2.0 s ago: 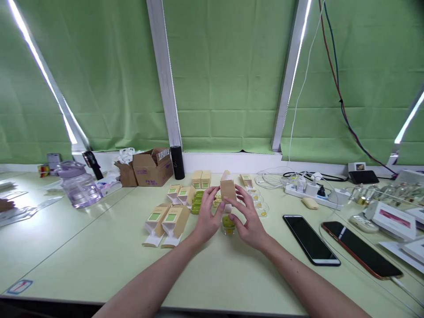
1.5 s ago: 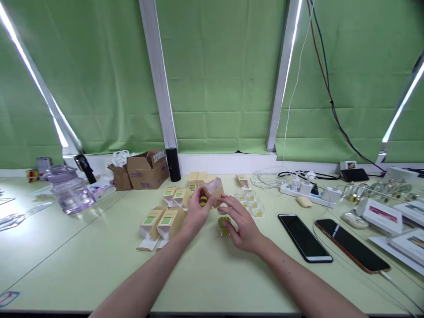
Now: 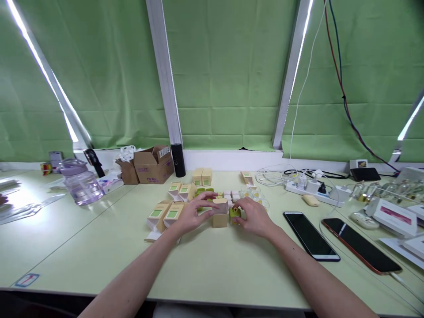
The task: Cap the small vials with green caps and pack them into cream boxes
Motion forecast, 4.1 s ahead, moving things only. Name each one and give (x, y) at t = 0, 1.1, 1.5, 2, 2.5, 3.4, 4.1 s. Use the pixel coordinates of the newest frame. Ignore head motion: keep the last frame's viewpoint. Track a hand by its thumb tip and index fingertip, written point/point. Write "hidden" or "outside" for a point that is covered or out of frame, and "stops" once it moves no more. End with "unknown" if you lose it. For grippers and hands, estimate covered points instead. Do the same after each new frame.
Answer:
cream cardboard box: (220, 216) (220, 219) (222, 222) (225, 226) stops
small vial with green cap: (235, 214) (235, 213) (239, 193) (227, 204) (228, 207) (224, 215) (224, 218)
left hand: (216, 211)/(220, 210) (210, 212)/(217, 197) (213, 213)/(219, 198) stops
right hand: (237, 218)/(236, 212) (240, 220)/(236, 212) (241, 200)/(241, 187) (231, 209)/(227, 196) (232, 213)/(227, 203) (230, 212)/(225, 213) (227, 214)/(224, 217)

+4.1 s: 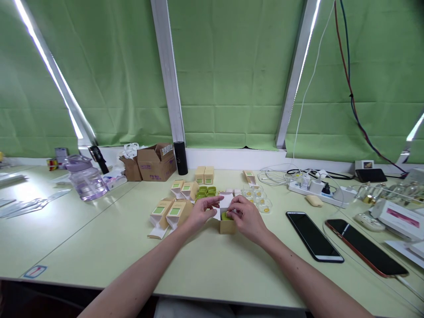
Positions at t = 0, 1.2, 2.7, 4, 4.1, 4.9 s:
left hand: (217, 213)/(224, 198) (217, 212)/(224, 197) (227, 211)/(223, 200) stops
right hand: (230, 212)/(226, 216) (243, 204)/(239, 200) (239, 207)/(237, 198) (232, 210)/(233, 198) stops

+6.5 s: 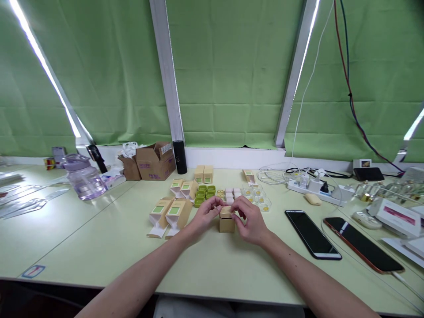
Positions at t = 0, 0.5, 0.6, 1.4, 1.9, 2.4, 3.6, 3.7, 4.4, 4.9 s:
cream cardboard box: (227, 221) (227, 221) (227, 221) (226, 220) (225, 219) (228, 218) (234, 208) (232, 193) (220, 174) (218, 171)
left hand: (225, 207)/(224, 207) (226, 209)/(225, 207) (226, 209)/(225, 207) (225, 212)/(225, 207) (223, 208)/(223, 202) (220, 206)/(222, 202) (229, 211)/(238, 199) (228, 195)/(235, 184) (221, 180)/(224, 173) (230, 188)/(227, 178)
right hand: (234, 216)/(233, 215) (235, 218)/(236, 220) (235, 219)/(236, 221) (236, 220)/(237, 224) (241, 215)/(233, 207) (237, 221)/(227, 207) (241, 218)/(242, 218) stops

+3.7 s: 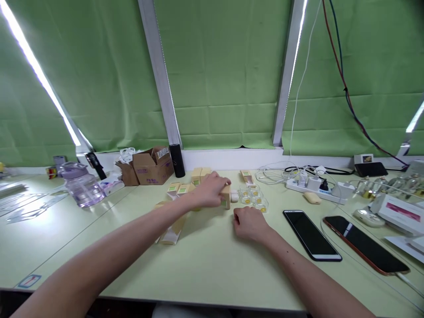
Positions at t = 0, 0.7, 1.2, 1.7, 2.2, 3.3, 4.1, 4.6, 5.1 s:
cream cardboard box: (226, 196) (216, 177) (214, 174) stops
green square cap: hidden hidden hidden hidden hidden (196, 206) (212, 211) (225, 207) (225, 201)
left hand: (223, 198)/(230, 186) (218, 183)/(221, 175) (227, 190)/(224, 180) (227, 179)/(223, 175) (227, 179)/(221, 172) (191, 202)/(194, 204) (200, 215)/(205, 220) (218, 212)/(220, 218) (211, 200)/(220, 189)
right hand: (237, 221)/(238, 221) (235, 221)/(238, 222) (233, 222)/(237, 222) (233, 222)/(237, 222) (233, 223)/(237, 222) (233, 222)/(236, 223) (232, 219)/(233, 218) (230, 214)/(227, 201) (232, 208)/(230, 194)

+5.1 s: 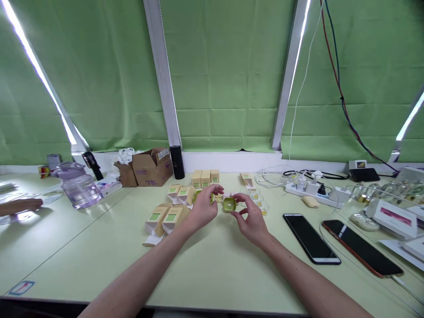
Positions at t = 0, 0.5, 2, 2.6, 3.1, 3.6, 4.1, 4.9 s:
green square cap: (229, 205) (228, 205) (228, 204) (228, 205) (222, 204) (210, 195) (213, 196) (221, 202)
small gold ring fitting: hidden hidden (218, 202) (224, 202) (229, 202) hidden hidden (232, 206)
left hand: (214, 203)/(222, 192) (222, 211)/(226, 197) (219, 204)/(221, 197) (221, 210)/(224, 198) (221, 210)/(223, 198) (214, 203)/(205, 191) (216, 204)/(208, 191) (223, 210)/(218, 197)
right hand: (234, 212)/(233, 197) (234, 210)/(233, 197) (231, 211)/(231, 198) (232, 210)/(229, 200) (234, 207)/(230, 200) (220, 219)/(214, 212) (219, 221)/(215, 220) (232, 207)/(234, 204)

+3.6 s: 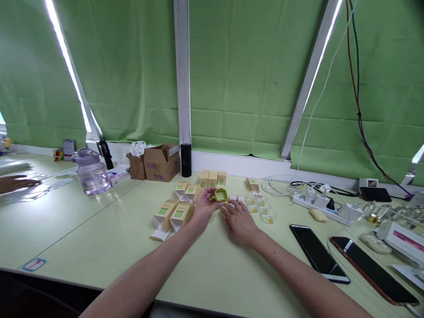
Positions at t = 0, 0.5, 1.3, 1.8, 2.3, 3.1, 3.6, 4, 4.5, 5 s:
green square cap: (221, 195) (224, 196) (231, 204) (233, 207) (235, 210) (237, 213) (236, 214) (236, 215) (234, 207) (240, 208)
left hand: (225, 203)/(216, 191) (227, 204)/(218, 191) (233, 212)/(228, 198) (234, 214)/(230, 200) (235, 218)/(234, 203) (237, 221)/(238, 206) (236, 222)/(240, 208) (238, 222)/(240, 208) (233, 213)/(234, 199) (232, 208)/(234, 203)
right hand: (227, 220)/(221, 212) (226, 222)/(222, 221) (244, 209)/(245, 207) (248, 203)/(246, 207) (245, 210)/(243, 206) (244, 213)/(240, 213) (243, 213)/(240, 215) (242, 213)/(239, 217) (245, 216)/(240, 203) (243, 215)/(240, 199)

